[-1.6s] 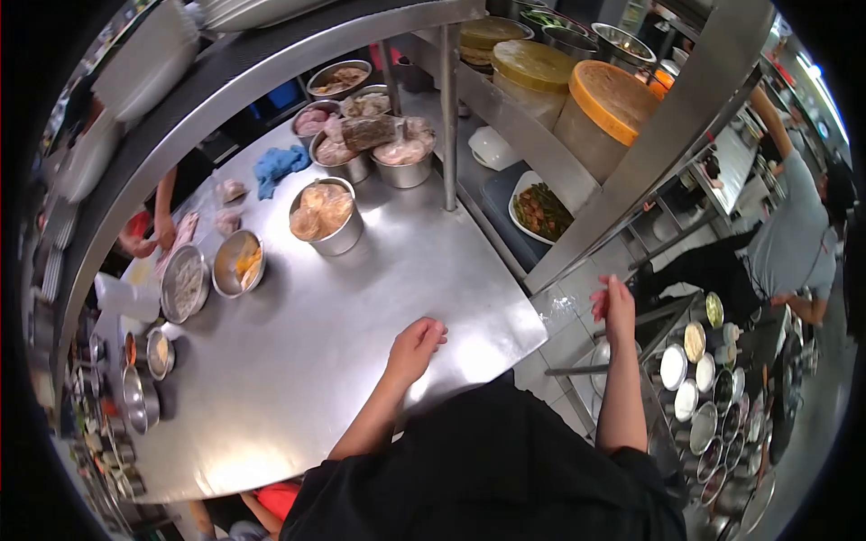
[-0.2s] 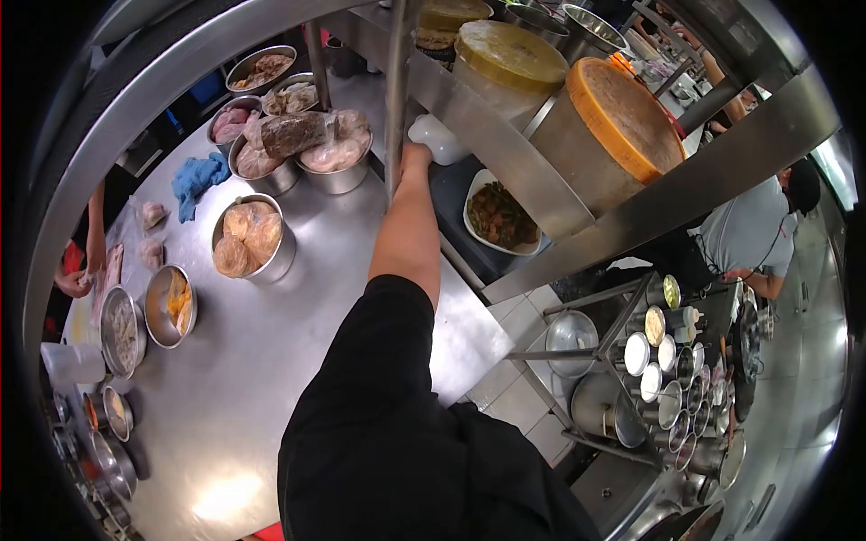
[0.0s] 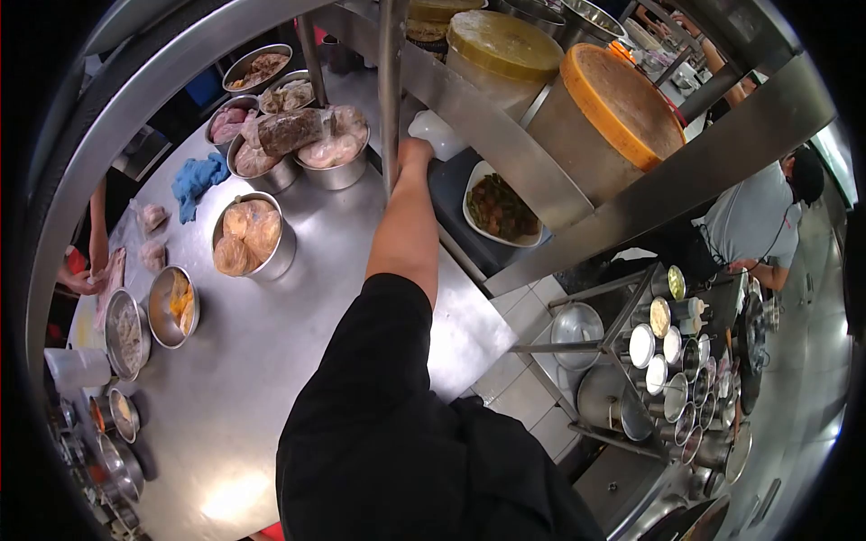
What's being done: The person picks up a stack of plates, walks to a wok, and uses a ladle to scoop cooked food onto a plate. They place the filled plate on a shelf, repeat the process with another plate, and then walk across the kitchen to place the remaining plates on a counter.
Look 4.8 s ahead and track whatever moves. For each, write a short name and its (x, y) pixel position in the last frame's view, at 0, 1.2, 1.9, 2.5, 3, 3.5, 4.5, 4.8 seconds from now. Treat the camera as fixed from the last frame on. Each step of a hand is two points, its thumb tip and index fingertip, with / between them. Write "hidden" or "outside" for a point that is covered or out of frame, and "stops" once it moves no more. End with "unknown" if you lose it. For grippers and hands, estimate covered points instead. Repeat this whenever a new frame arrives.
white square plate: hidden hidden outside outside (684, 533) (700, 515) (708, 516) (713, 527)
left hand: (420, 140)/(416, 143) (432, 154)/(429, 147) (619, 505)/(617, 501) (643, 534)/(639, 530) (690, 514)/(683, 514) (707, 499)/(701, 497) (724, 496)/(716, 498) (732, 507)/(723, 510)
right hand: (536, 447)/(535, 449) (537, 449)/(531, 453) outside outside outside outside outside outside

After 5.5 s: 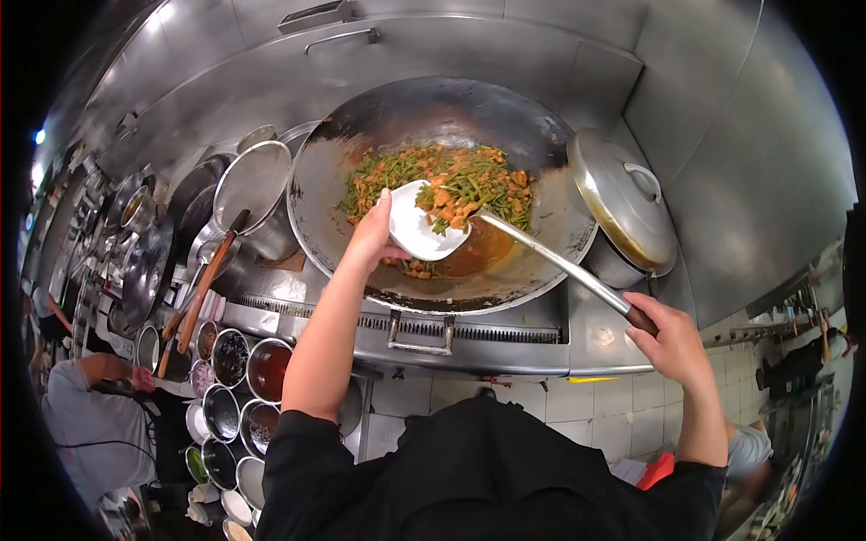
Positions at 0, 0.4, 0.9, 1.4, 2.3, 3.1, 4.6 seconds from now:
white square plate: (428, 222) (429, 219) (422, 218) (410, 216) (377, 223) (378, 223) (394, 219)
long metal ladle with wooden handle: (541, 249) (541, 228) (535, 224) (548, 213) (549, 254) (540, 226) (575, 243)
left hand: (385, 187)/(403, 203) (373, 192)/(403, 202) (362, 196)/(395, 203) (351, 197)/(385, 200) (317, 212)/(350, 212) (322, 210)/(351, 211) (332, 208)/(365, 208)
right hand: (635, 331)/(633, 294) (656, 309)/(648, 280) (662, 314)/(655, 285) (653, 331)/(656, 289) (618, 283)/(611, 259) (629, 304)/(626, 272) (667, 304)/(661, 272)

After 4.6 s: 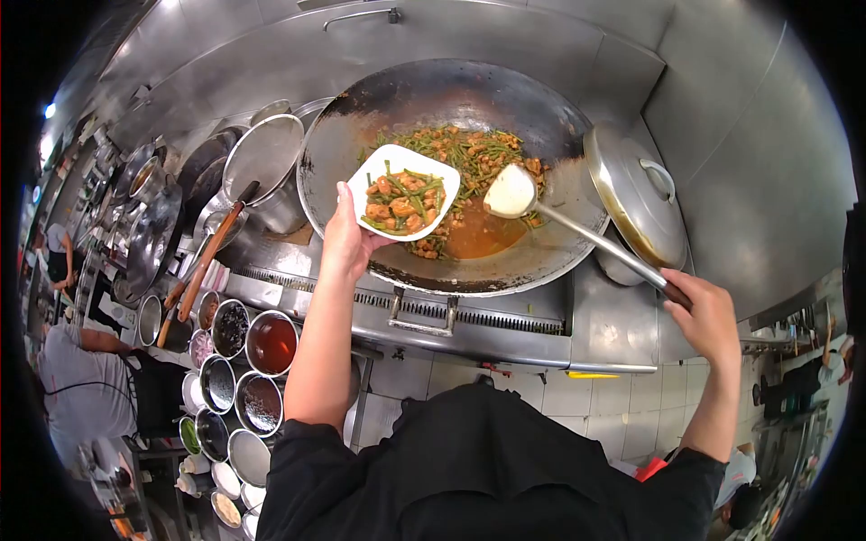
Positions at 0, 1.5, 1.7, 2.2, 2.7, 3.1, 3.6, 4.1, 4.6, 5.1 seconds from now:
white square plate: (403, 193) (441, 204) (426, 209) (366, 260) (350, 336) (334, 401) (327, 537) outside outside hidden
long metal ladle with wooden handle: (586, 233) (564, 227) (576, 224) (552, 252) (532, 253) stops
left hand: (341, 179)/(375, 182) (380, 180)/(412, 186) (365, 187)/(399, 191) (297, 246)/(332, 240) (284, 327)/(314, 317) (276, 413)/(302, 395) outside outside outside unknown
right hand: (675, 303)/(671, 269) (674, 331)/(672, 294) (670, 332)/(669, 300) (619, 292)/(615, 268) (524, 309)/(524, 292) (401, 407)/(394, 392) (369, 529)/(366, 525) outside outside outside

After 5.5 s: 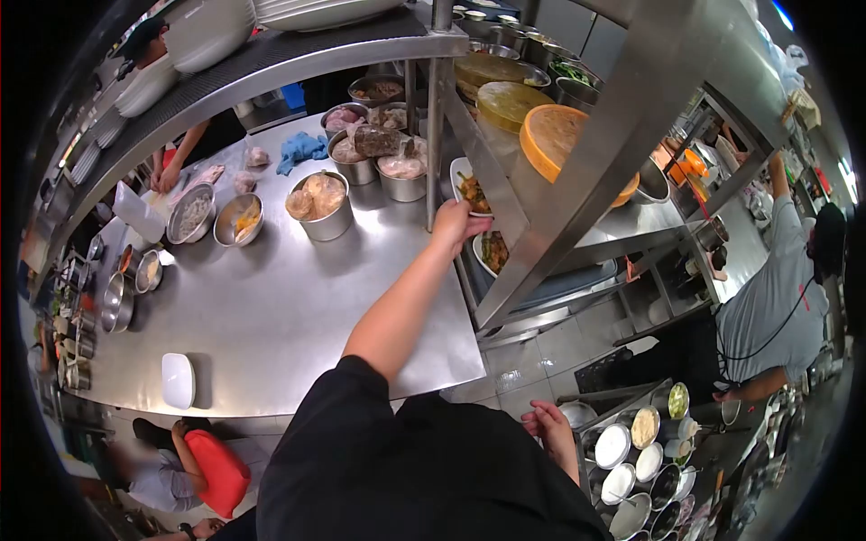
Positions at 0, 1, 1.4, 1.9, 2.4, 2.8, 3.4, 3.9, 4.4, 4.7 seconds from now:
white square plate: (468, 188) (462, 164) (455, 161) hidden hidden hidden hidden hidden hidden hidden
left hand: (470, 200)/(475, 199) (456, 161)/(456, 164) (453, 159)/(455, 172) (470, 216)/(474, 216) (569, 384)/(562, 387) (599, 375)/(591, 376) (574, 357)/(565, 355) (578, 356)/(568, 352) (602, 357)/(596, 351) (620, 352)/(612, 345)
right hand: (540, 406)/(532, 400) (549, 412)/(545, 408) (546, 423)/(542, 419) (553, 425)/(549, 420) (590, 458)/(589, 450) (609, 486)/(607, 479) (648, 450)/(642, 449) (639, 463)/(635, 459) (658, 441)/(656, 438) (682, 418)/(679, 417)

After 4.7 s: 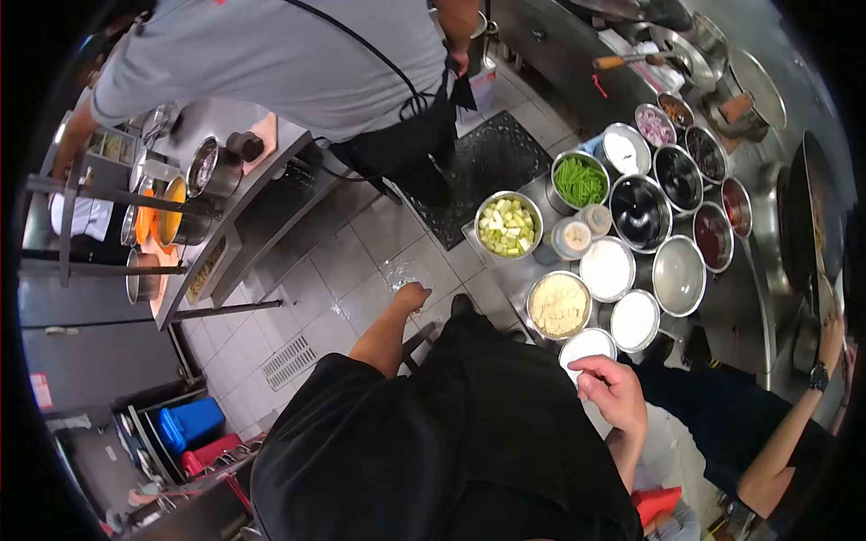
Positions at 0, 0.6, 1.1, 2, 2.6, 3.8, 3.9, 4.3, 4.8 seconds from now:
left hand: (429, 287)/(422, 299) (355, 287)/(350, 298) (331, 306)/(335, 315) (242, 334)/(245, 335) (246, 394)/(250, 397) (162, 355)/(165, 358) (157, 337)/(159, 339) (130, 237)/(131, 238) (139, 212)/(140, 212)
right hand: (579, 376)/(573, 366) (483, 276)/(477, 264) (305, 188)/(302, 185) (193, 267)/(197, 269) (151, 342)/(154, 342) (117, 287)/(118, 284) (114, 275)/(116, 272) (91, 219)/(92, 214) (82, 106)/(83, 98)

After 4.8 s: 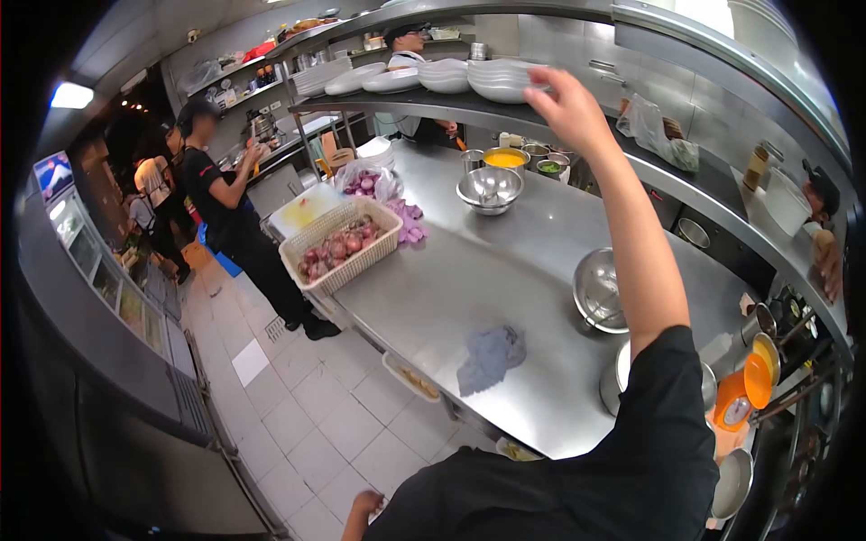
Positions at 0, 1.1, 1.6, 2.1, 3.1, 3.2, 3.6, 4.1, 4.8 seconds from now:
white square plate: (502, 68) (469, 62) (508, 354) (541, 381) outside outside outside hidden hidden
white square plate: (502, 74) (502, 74) (502, 74) (495, 61) (540, 513) outside outside outside outside
left hand: (385, 497)/(381, 497) (423, 118)/(433, 112) (507, 65)/(505, 71) (478, 53)/(482, 39) (511, 495)/(520, 489) (517, 528)/(526, 524) outside outside outside
right hand: (526, 92)/(530, 74) (479, 80)/(493, 73) (484, 376)/(494, 381) (513, 403)/(518, 402) outside outside outside unknown

